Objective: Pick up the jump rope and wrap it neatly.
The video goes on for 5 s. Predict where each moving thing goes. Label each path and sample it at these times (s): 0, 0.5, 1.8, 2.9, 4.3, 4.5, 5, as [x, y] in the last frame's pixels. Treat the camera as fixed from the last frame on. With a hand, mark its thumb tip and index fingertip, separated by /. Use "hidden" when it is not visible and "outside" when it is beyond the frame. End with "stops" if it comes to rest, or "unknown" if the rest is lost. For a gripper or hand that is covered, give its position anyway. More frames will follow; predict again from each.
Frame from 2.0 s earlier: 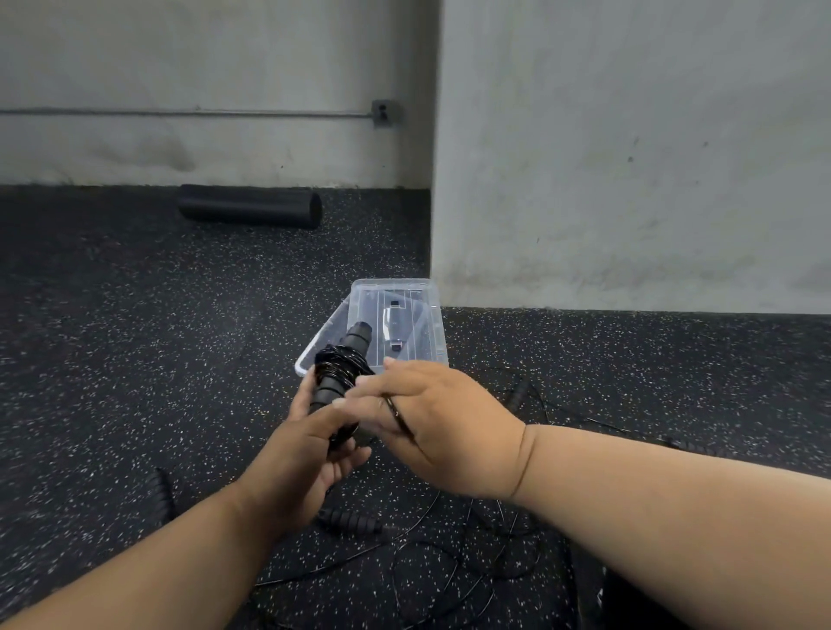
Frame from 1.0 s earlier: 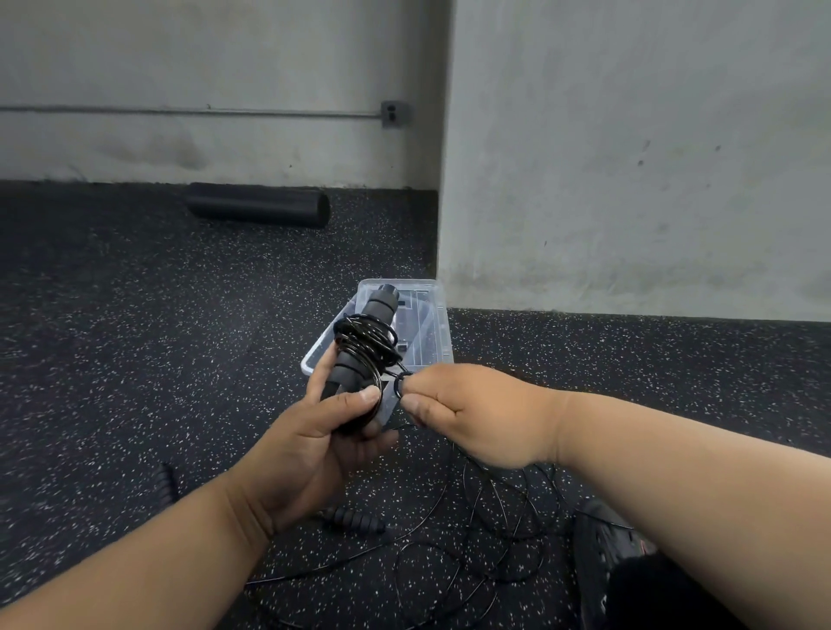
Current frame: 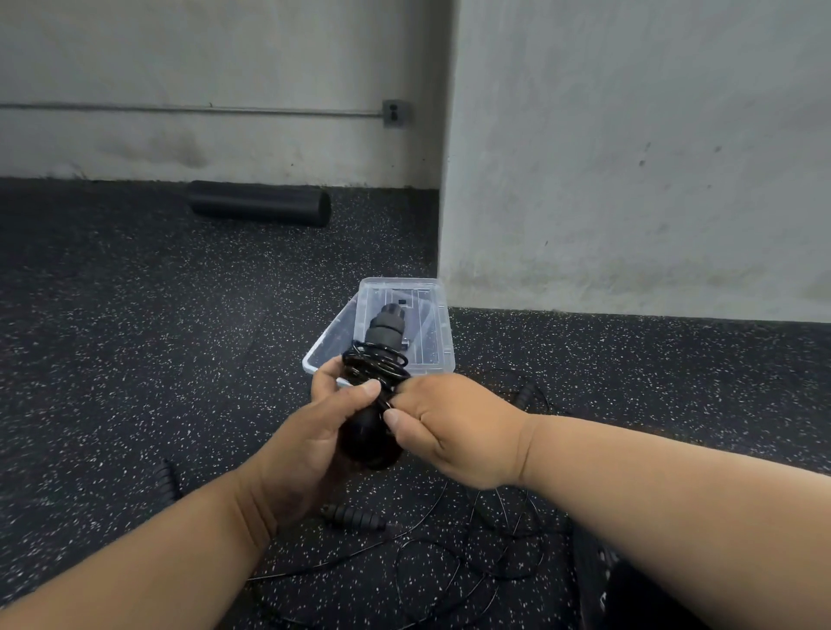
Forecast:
black jump rope with foam handles: [375, 370] [373, 375] [354, 365] [355, 368] [367, 379] stops
left hand: [378, 391]/[374, 351] [378, 364]/[389, 375] [349, 343]/[365, 364] [345, 353]/[387, 377] [361, 358]/[374, 382] [362, 361]/[374, 374] [361, 355]/[367, 373]
right hand: [385, 405]/[413, 433] [378, 410]/[410, 437] [400, 435]/[384, 402] [392, 384]/[380, 399] [383, 393]/[381, 414] [388, 378]/[395, 399] [413, 381]/[402, 394]

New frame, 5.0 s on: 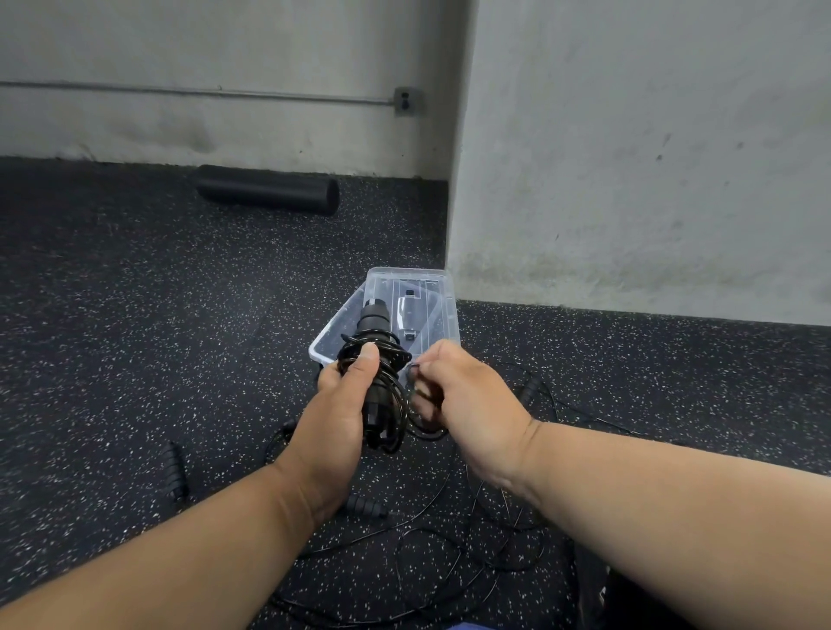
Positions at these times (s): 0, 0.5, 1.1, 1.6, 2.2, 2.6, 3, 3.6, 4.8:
black jump rope with foam handles: [377, 364] [374, 368] [381, 367] [371, 359] [344, 356] [359, 364] [378, 369] [380, 379] [397, 362]
left hand: [375, 341]/[378, 361] [371, 344]/[368, 361] [374, 344]/[372, 357] [377, 338]/[365, 354] [354, 340]/[331, 351] [379, 360]/[344, 359] [385, 345]/[378, 360] [392, 366]/[386, 369] [403, 428]/[435, 385]
right hand: [425, 370]/[414, 382] [391, 392]/[393, 395] [372, 434]/[398, 402] [385, 414]/[396, 406] [389, 396]/[389, 381] [405, 406]/[420, 408] [394, 390]/[407, 392] [425, 413]/[455, 417] [439, 407]/[428, 392]

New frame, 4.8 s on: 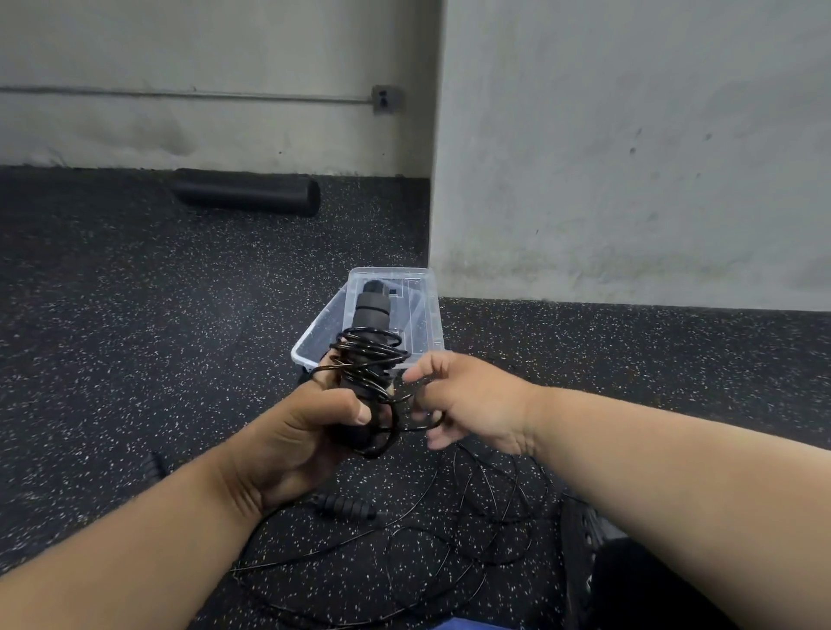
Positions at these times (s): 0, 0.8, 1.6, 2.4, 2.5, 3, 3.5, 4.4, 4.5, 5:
black jump rope with foam handles: [369, 362] [375, 379] [386, 371] [373, 377] [380, 377] [390, 389] [386, 390] [382, 389] [385, 386] [392, 383]
left hand: [372, 428]/[407, 384] [364, 436]/[411, 408] [376, 426]/[390, 379] [354, 410]/[404, 398] [357, 407]/[412, 397] [421, 444]/[411, 409] [411, 444]/[401, 408] [394, 408]/[384, 332] [386, 395]/[385, 331] [381, 385]/[382, 325]
right hand: [414, 405]/[402, 391] [402, 407]/[381, 397] [423, 385]/[398, 388] [432, 325]/[426, 324] [426, 330]/[439, 330] [408, 346]/[424, 357] [410, 336]/[408, 364] [397, 344]/[388, 373] [403, 356]/[390, 368] [408, 369]/[408, 375]

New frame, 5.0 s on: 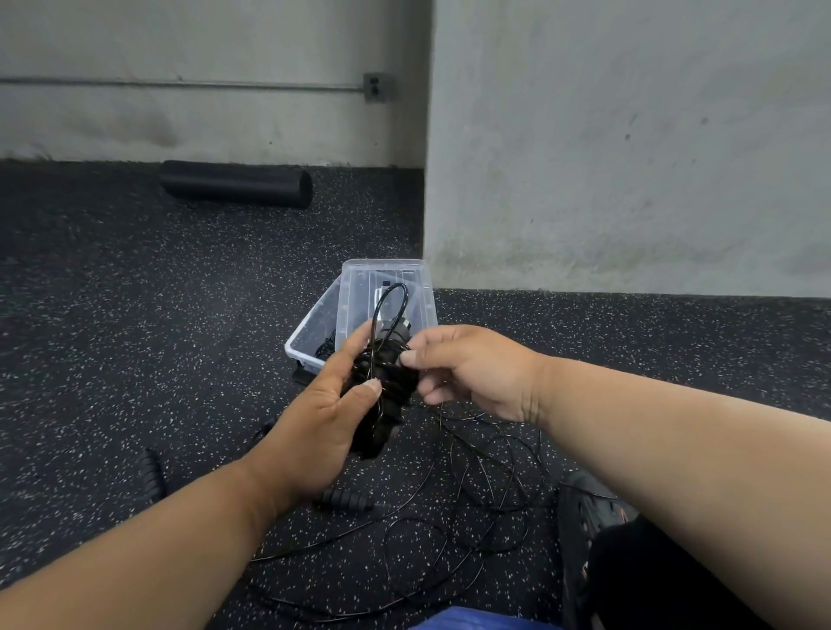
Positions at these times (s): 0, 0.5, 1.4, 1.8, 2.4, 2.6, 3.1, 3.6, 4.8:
black jump rope with foam handles: [386, 375] [385, 382] [390, 381] [391, 379] [392, 375] [396, 375] [391, 376] [391, 383] [353, 393]
left hand: [374, 378]/[374, 317] [374, 381]/[379, 329] [382, 387]/[392, 326] [379, 388]/[395, 341] [384, 381]/[398, 332] [385, 386]/[401, 339] [380, 384]/[395, 336] [385, 407]/[392, 349] [367, 403]/[340, 367]
right hand: [402, 361]/[402, 367] [398, 357]/[398, 363] [430, 288]/[407, 357] [400, 349]/[406, 353] [410, 351]/[408, 357] [432, 351]/[410, 363] [417, 361]/[401, 356] [435, 342]/[437, 321] [410, 326]/[411, 346]

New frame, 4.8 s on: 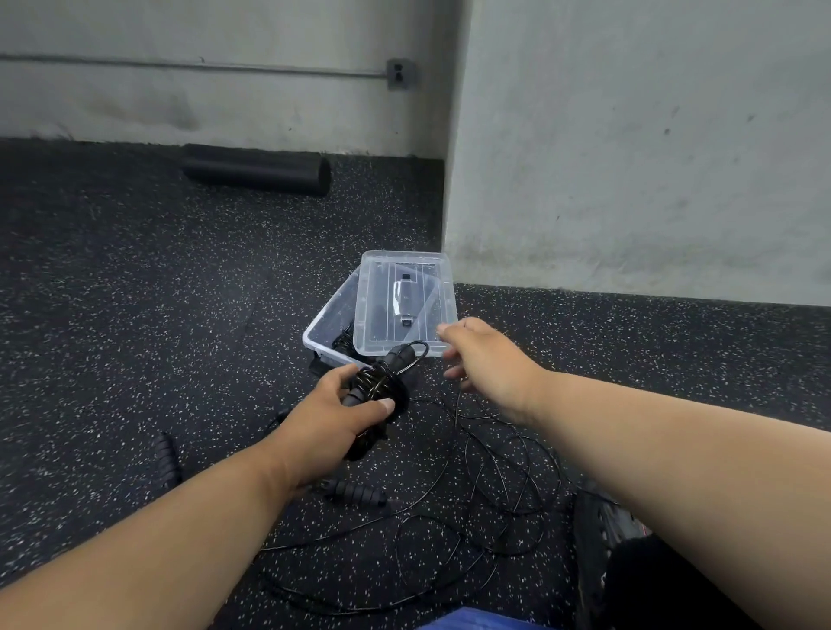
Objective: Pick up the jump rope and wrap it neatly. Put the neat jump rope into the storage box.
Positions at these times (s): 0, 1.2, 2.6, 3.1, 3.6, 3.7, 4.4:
black jump rope with foam handles: [378, 391] [317, 349] [338, 343] [342, 342] [346, 343] [347, 342] [361, 328]
clear plastic box lid: [406, 301] [406, 301] [418, 307] [456, 351] [464, 362] [465, 363] [447, 328]
left hand: [394, 402]/[365, 363] [332, 361]/[299, 342] [346, 364]/[322, 355] [346, 357]/[324, 351] [348, 358]/[327, 353] [349, 357]/[329, 353] [349, 341]/[336, 336]
right hand: [440, 325]/[440, 345] [400, 378]/[390, 367] [452, 346]/[478, 349] [495, 401]/[492, 410] [488, 410]/[494, 408] [486, 401]/[485, 399] [367, 338]/[364, 336]

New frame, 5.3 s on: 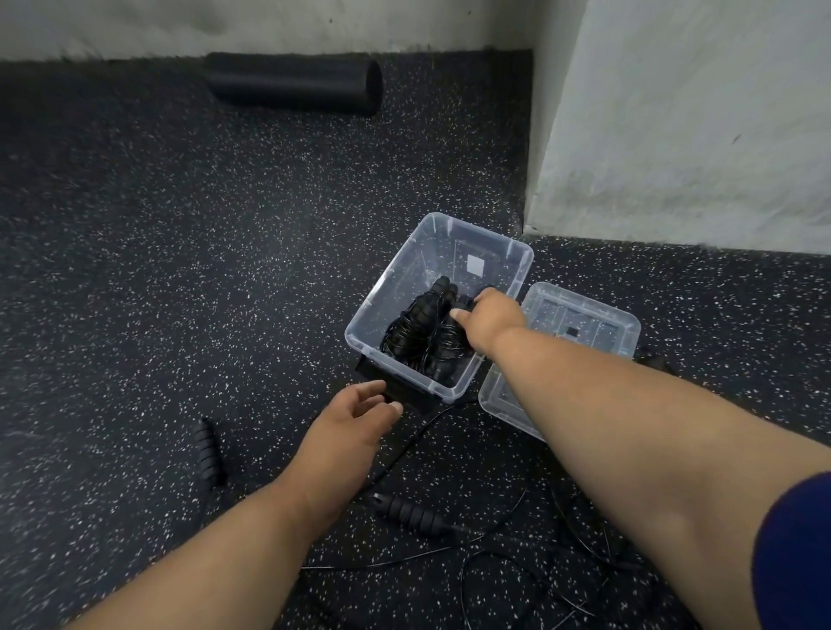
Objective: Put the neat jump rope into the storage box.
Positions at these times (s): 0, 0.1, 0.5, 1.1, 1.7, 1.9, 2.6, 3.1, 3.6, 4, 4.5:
black jump rope with foam handles: [444, 549] [444, 549] [444, 549] [444, 549] [444, 549] [444, 549] [443, 481] outside hidden hidden outside
left hand: [395, 399]/[387, 379] [394, 398]/[386, 378] [395, 401]/[389, 380] [398, 406]/[393, 381] [404, 420]/[400, 396] [409, 438]/[406, 412] [412, 451]/[405, 422] [475, 546]/[440, 434] outside outside outside
right hand: [456, 310]/[482, 310] [456, 310]/[482, 309] [457, 324]/[469, 327] [467, 338]/[465, 337] [483, 491]/[470, 477] [514, 536]/[486, 508] [461, 449]/[470, 452] [410, 431]/[431, 472] unknown

